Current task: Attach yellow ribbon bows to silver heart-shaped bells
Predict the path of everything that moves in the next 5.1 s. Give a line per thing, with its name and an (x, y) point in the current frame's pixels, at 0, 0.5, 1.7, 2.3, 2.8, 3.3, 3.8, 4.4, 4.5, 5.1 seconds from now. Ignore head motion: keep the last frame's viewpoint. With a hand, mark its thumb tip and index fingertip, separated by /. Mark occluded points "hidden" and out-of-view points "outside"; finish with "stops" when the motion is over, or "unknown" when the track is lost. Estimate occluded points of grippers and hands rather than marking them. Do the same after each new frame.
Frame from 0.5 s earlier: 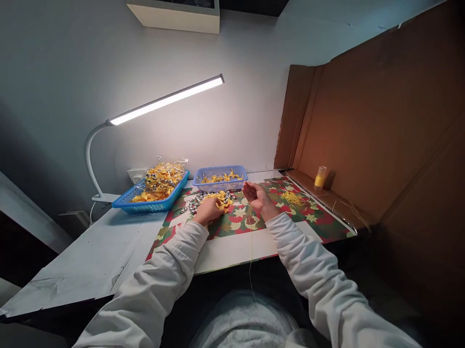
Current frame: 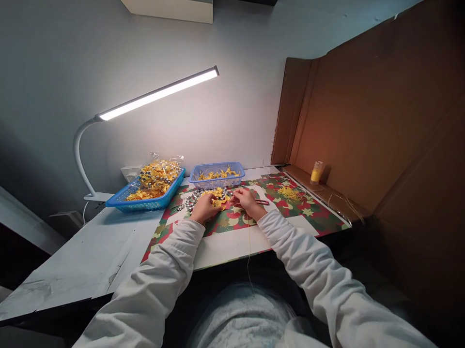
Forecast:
left hand: (220, 207)/(217, 203) (219, 207)/(217, 208) (230, 207)/(229, 203) (227, 197)/(222, 197) (224, 197)/(220, 196) (223, 196)/(221, 190) (223, 201)/(222, 191) stops
right hand: (233, 192)/(234, 195) (231, 194)/(232, 195) (230, 196)/(234, 200) (234, 190)/(236, 193) (229, 194)/(230, 195) (229, 197)/(226, 197) (231, 199)/(229, 202) stops

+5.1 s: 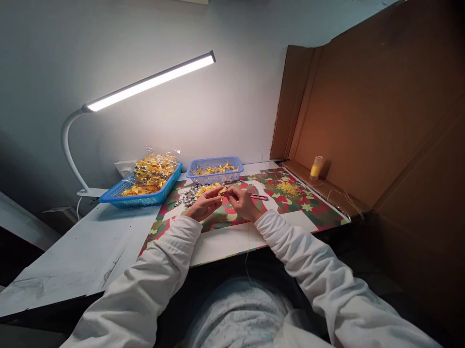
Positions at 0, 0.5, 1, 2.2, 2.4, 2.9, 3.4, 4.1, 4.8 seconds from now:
needle with yellow thread: (248, 230) (248, 230) (248, 231) (247, 232) (240, 213) (270, 125) (268, 125) (230, 189) (221, 199)
yellow ribbon bow: (222, 192) (222, 193) (223, 192) (226, 196) (229, 200) (229, 200) (229, 198) (217, 202) (217, 202)
left hand: (222, 199)/(222, 188) (223, 199)/(223, 188) (223, 195)/(222, 184) (231, 203)/(232, 195) (231, 207)/(231, 199) (230, 209)/(232, 200) (223, 208)/(232, 203) (204, 204)/(204, 202) (213, 191)/(213, 192)
right hand: (227, 196)/(227, 199) (225, 195)/(227, 199) (226, 192)/(225, 192) (226, 192)/(225, 196) (238, 169)/(238, 172) (296, 51)/(303, 58) (290, 48)/(299, 60) (224, 182)/(224, 179) (218, 200)/(218, 200)

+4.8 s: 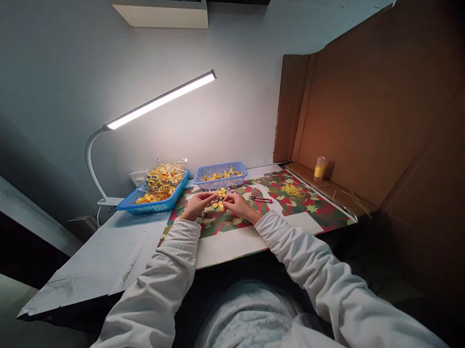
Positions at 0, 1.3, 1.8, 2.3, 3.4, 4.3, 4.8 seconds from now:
yellow ribbon bow: (220, 206) (220, 206) (226, 207) (224, 198) stops
silver heart-shaped bell: (217, 197) (223, 196) (229, 218) stops
left hand: (218, 195)/(219, 197) (224, 195)/(223, 198) (227, 209)/(223, 210) (230, 200)/(226, 199) (230, 199)/(224, 205) stops
right hand: (224, 204)/(224, 204) (220, 200)/(220, 202) (229, 188)/(229, 194) (229, 194)/(230, 200) (232, 197)/(236, 201) stops

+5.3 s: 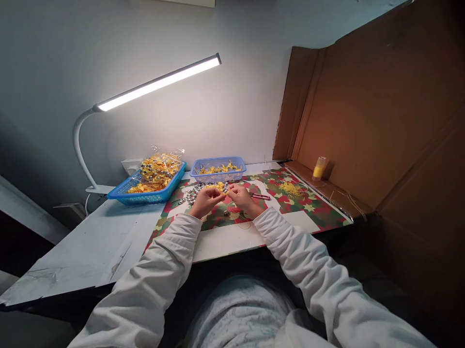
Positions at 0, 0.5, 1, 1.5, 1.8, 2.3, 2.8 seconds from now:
needle with yellow thread: (227, 196) (226, 194) (226, 194) (244, 184) (288, 147) (250, 172) (227, 197)
left hand: (227, 195)/(221, 200) (226, 192)/(219, 198) (226, 194)/(221, 198) (223, 203)/(222, 206) (223, 204)/(222, 207) (225, 195)/(219, 199) (225, 199)/(219, 202)
right hand: (228, 192)/(236, 199) (224, 191)/(229, 198) (223, 190)/(228, 192) (254, 159)/(256, 164) (322, 100)/(317, 108) (260, 153)/(261, 154) (228, 200)/(225, 200)

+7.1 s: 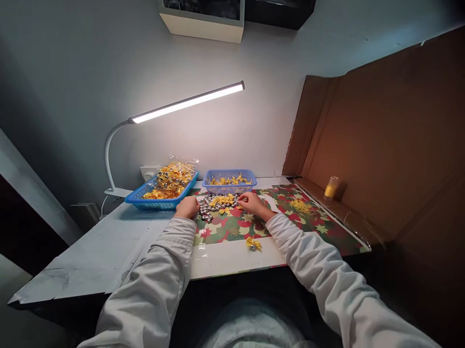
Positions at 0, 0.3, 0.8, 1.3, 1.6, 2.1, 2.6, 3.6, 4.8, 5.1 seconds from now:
small metal pin: hidden hidden hidden (182, 181) (186, 179) (206, 190) (227, 187) (242, 203) (244, 204) (245, 205)
left hand: (197, 206)/(197, 208) (200, 202)/(199, 204) (197, 201)/(200, 201) (190, 188)/(193, 186) (192, 183)/(193, 178) (208, 190)/(207, 193) (226, 188)/(223, 193) (244, 205)/(241, 208) (248, 206)/(244, 208) (249, 208)/(245, 208)
right hand: (240, 202)/(238, 202) (242, 204)/(240, 205) (242, 205)/(240, 205) (243, 203)/(241, 204) (243, 199)/(241, 199) (239, 196)/(237, 196) (244, 193)/(244, 193) (250, 202)/(249, 204) (245, 203)/(248, 202) (246, 204)/(248, 202)

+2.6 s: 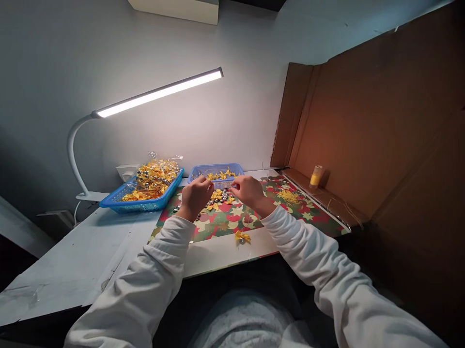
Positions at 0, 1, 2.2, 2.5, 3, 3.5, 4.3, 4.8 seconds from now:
needle with yellow thread: (240, 211) (242, 215) (241, 220) (241, 220) (240, 220) (240, 220) (241, 220) (241, 216)
small metal pin: (213, 184) (229, 199) stops
left hand: (211, 185)/(209, 190) (231, 200)/(229, 203) (235, 201)/(232, 204) (237, 203)/(233, 203) (235, 201)/(233, 200) stops
right hand: (230, 188)/(231, 188) (238, 197)/(236, 199) (232, 198)/(236, 197) (233, 199)/(236, 197) (233, 199)/(238, 197) (233, 199)/(237, 197) (232, 200)/(235, 197) (235, 197)/(236, 199)

